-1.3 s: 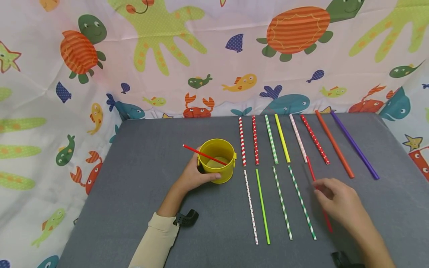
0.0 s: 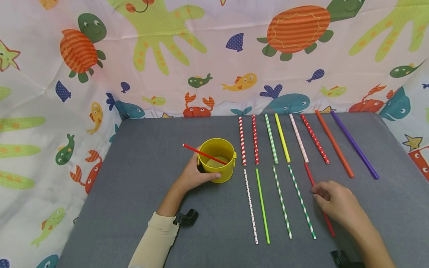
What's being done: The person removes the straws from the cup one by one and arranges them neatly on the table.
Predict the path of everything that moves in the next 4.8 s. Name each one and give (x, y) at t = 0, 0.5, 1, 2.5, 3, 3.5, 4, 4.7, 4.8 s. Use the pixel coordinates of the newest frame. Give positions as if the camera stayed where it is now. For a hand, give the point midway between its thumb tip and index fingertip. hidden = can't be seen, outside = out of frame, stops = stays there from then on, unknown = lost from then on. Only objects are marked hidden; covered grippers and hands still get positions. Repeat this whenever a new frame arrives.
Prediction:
plain red straw: (204, 154) (204, 154) (204, 154) (204, 160) (208, 163) (220, 160) (250, 148) (306, 145) (313, 151)
right hand: (314, 195) (313, 195) (301, 183) (209, 164) (209, 167) (217, 164) (245, 153) (299, 148) (308, 151)

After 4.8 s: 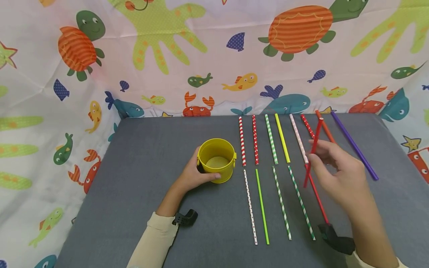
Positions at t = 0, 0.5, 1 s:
plain red straw: (313, 153) (331, 189) (338, 204)
right hand: (308, 153) (325, 176) (330, 187)

